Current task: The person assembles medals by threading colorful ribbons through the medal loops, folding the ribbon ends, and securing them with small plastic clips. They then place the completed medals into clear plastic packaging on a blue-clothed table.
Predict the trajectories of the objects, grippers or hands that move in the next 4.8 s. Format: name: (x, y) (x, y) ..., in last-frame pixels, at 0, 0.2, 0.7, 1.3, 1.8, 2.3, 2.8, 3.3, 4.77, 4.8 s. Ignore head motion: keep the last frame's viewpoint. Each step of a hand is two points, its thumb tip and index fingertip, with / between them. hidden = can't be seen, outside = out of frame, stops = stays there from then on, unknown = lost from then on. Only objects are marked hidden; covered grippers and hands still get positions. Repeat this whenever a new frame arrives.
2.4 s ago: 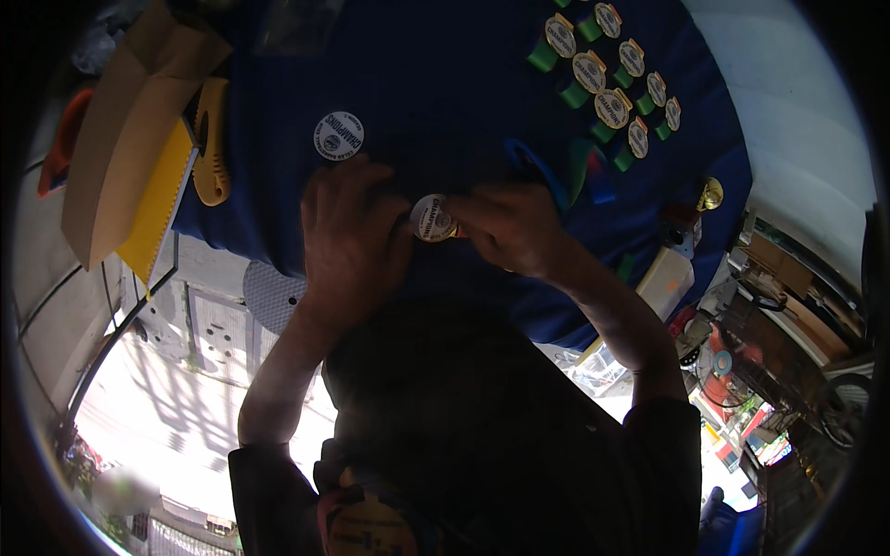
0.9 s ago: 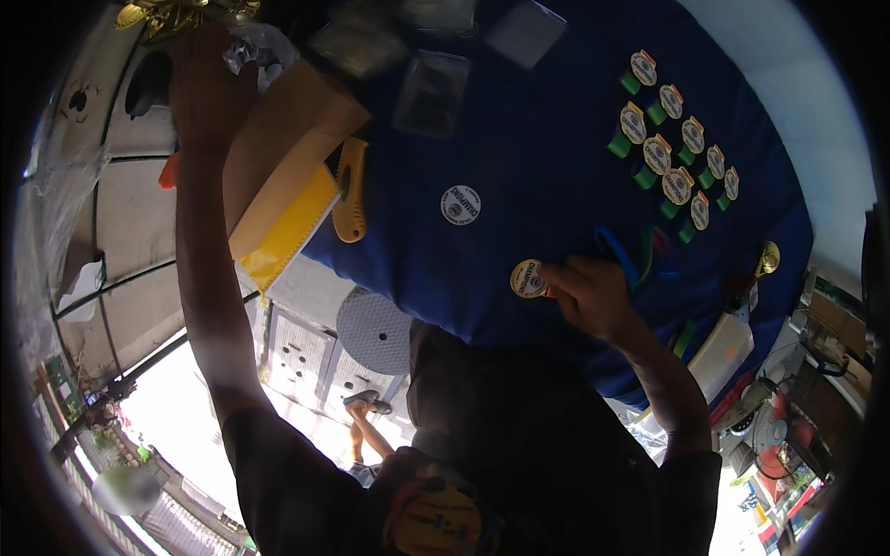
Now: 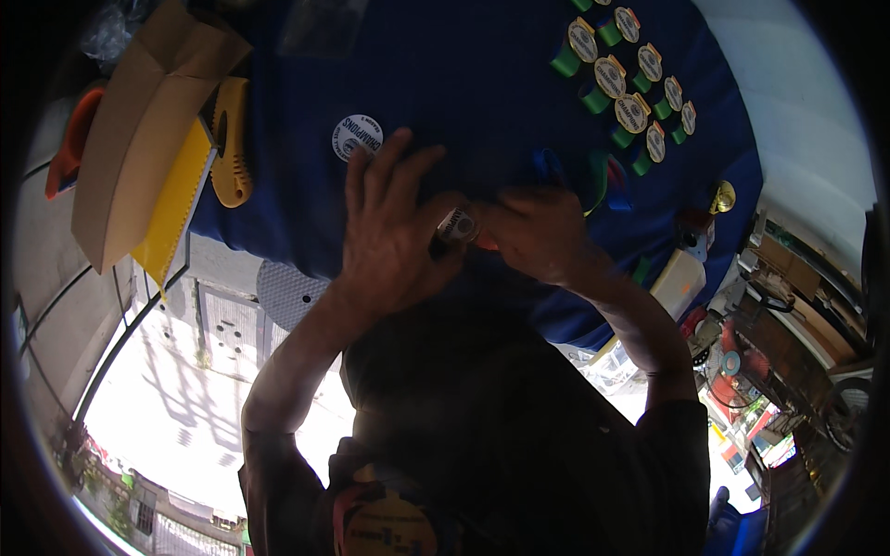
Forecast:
gold medal with rainbow ribbon: (456, 227) (457, 225) (457, 224) (453, 220) (455, 223) (455, 220) (454, 218) (456, 218) (501, 235) (500, 233)
left hand: (448, 239)/(453, 199) (450, 238)/(455, 198) (446, 239)/(454, 197) (445, 239)/(449, 196) (447, 239)/(452, 196) (447, 235)/(453, 196) (448, 237)/(453, 195) (448, 236)/(455, 195) (473, 247)/(497, 218) (475, 246)/(499, 220)
right hand: (482, 241)/(464, 227) (480, 242)/(468, 230) (483, 227)/(466, 212) (472, 243)/(461, 235) (467, 237)/(454, 229) (466, 235)/(457, 229) (470, 242)/(462, 239) (475, 239)/(455, 229) (520, 249)/(520, 233) (515, 247)/(515, 231)

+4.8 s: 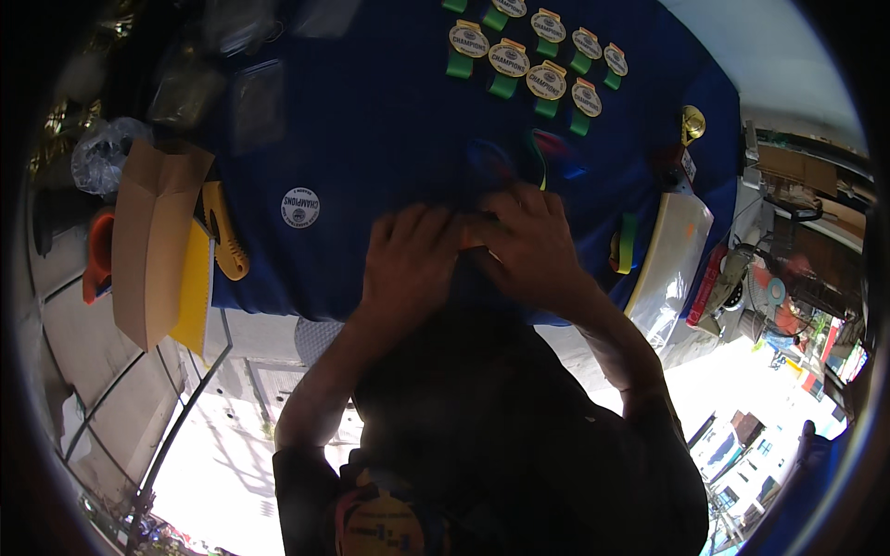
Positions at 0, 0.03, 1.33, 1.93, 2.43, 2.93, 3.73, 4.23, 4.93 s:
gold medal with rainbow ribbon: (466, 235) (466, 233) (365, 505) (509, 503) (252, 469) hidden hidden (849, 383) (786, 286)
left hand: (448, 254)/(457, 221) (450, 252)/(461, 222) (318, 333)/(320, 329) (539, 333)/(523, 292) unknown

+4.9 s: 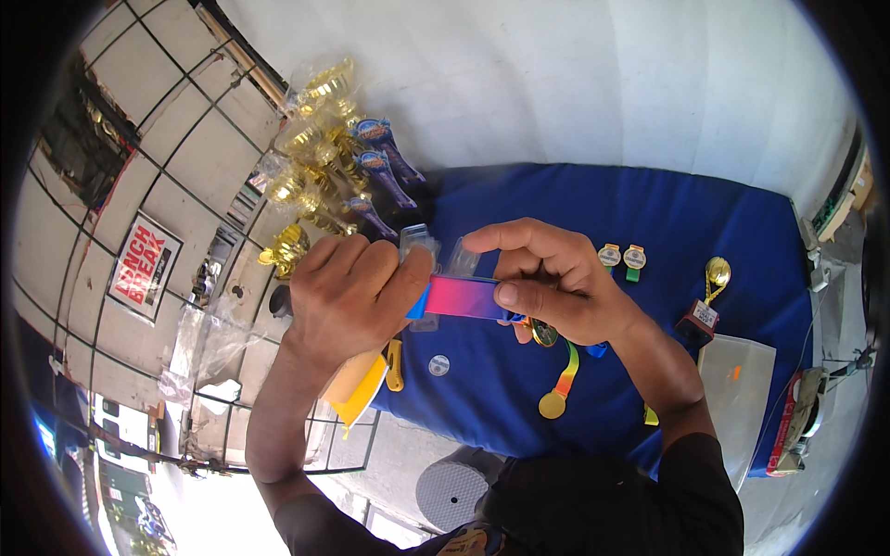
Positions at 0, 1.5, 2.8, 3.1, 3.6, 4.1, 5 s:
gold medal with rainbow ribbon: (544, 332) (571, 346) (510, 337) (509, 331) (499, 315) (498, 330) (532, 333)
left hand: (421, 278)/(414, 254) (455, 269)/(412, 281) (326, 197)/(369, 156) (317, 210)/(367, 159) (314, 218)/(373, 152) (304, 214)/(360, 158) (494, 301)/(497, 277)
right hand: (501, 293)/(465, 242) (522, 320)/(485, 274) (487, 295)/(500, 276) (482, 290)/(495, 279) (485, 275)/(475, 281) (480, 290)/(489, 287) (509, 310)/(502, 294)

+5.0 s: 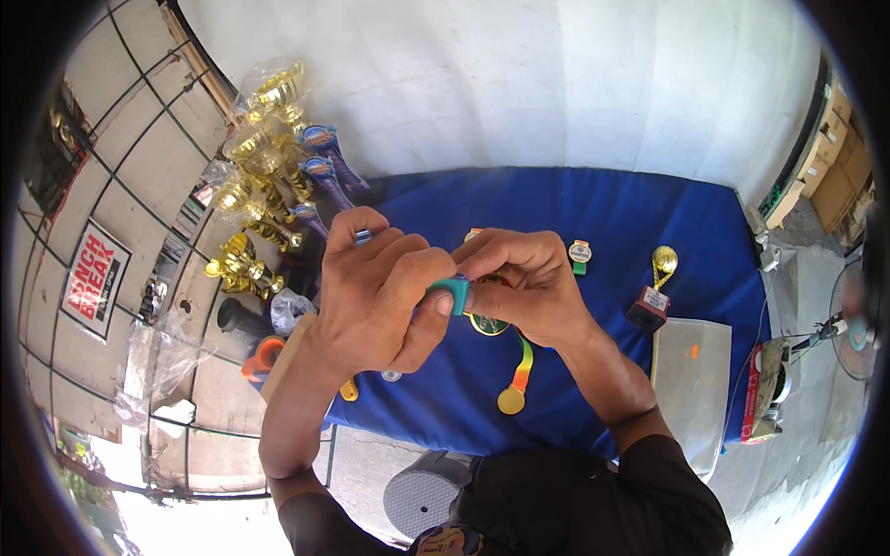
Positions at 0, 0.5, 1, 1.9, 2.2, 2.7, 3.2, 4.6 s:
gold medal with rainbow ribbon: (488, 318) (494, 319) (510, 324) (487, 299) (489, 303) (491, 341) (470, 337) (472, 351)
left hand: (447, 288)/(449, 264) (457, 309)/(469, 297) (448, 301)/(465, 237) (483, 338)/(495, 321) (475, 338)/(466, 284) (458, 293)/(482, 266) (349, 274)/(411, 277) (415, 256)/(472, 244)
right hand: (463, 298)/(455, 281) (475, 312)/(472, 287) (497, 294)/(502, 266) (491, 297)/(479, 287) (516, 283)/(483, 271) (476, 314)/(485, 290) (460, 320)/(461, 297) (454, 324)/(461, 300)

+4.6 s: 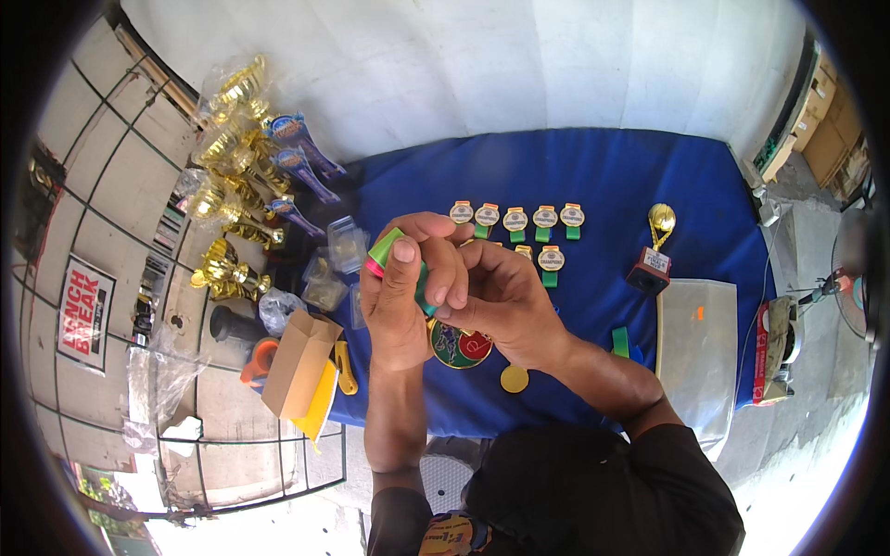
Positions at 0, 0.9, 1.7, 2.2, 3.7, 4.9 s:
gold medal with rainbow ribbon: (462, 341) (490, 363) (471, 267) (484, 296) (581, 263) (578, 259)
left hand: (385, 243)/(449, 222) (514, 342)/(530, 250) (506, 352)/(468, 288) (490, 305)/(467, 269) (590, 308)/(591, 298) (391, 363)/(386, 344)
right hand: (440, 311)/(445, 284) (485, 335)/(458, 309) (502, 283)/(491, 269) (496, 262)/(497, 269) (593, 260)/(592, 249) (486, 365)/(473, 344)

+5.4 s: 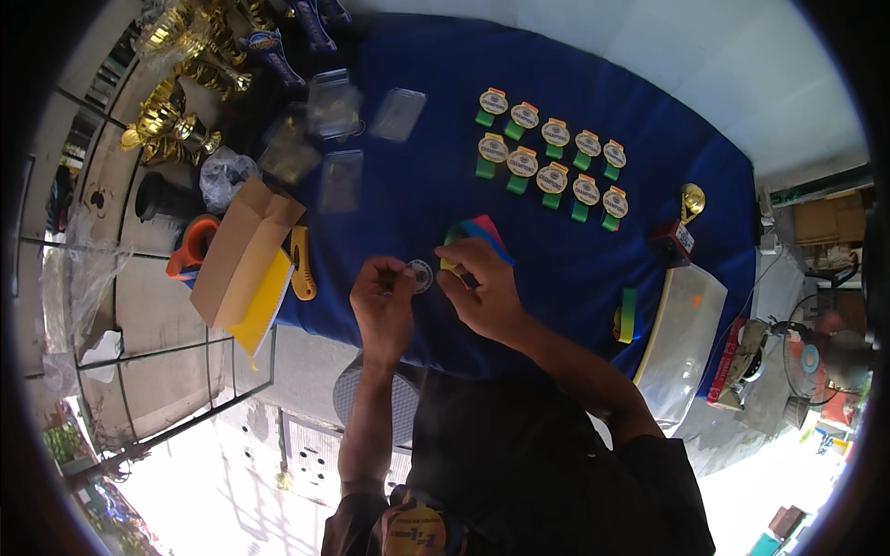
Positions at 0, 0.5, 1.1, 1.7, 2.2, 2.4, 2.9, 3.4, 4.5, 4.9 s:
round white Champions sticker: (417, 275) (435, 295) (418, 285) (433, 267) (447, 260) (447, 261) (454, 262) (455, 280) (486, 308) (473, 305)
gold medal with rainbow ribbon: (466, 281) (471, 314) (471, 314) (471, 314) (471, 314) (471, 314) (471, 314) (471, 314) (469, 305) (467, 305)
left hand: (408, 269)/(403, 266) (448, 301)/(437, 289) (438, 293)/(439, 284) (443, 282)/(447, 273) (449, 279)/(451, 263) (444, 280)/(450, 268) (452, 284)/(453, 268) (455, 296)/(434, 251) (452, 309)/(456, 290) (450, 322)/(445, 317)
right hand: (442, 272)/(440, 252) (453, 279)/(442, 259) (459, 285)/(438, 266) (469, 285)/(451, 259) (474, 288)/(463, 254) (473, 290)/(462, 257) (477, 291)/(469, 265) (484, 297)/(481, 298) (504, 319)/(509, 312) (485, 320)/(481, 309)

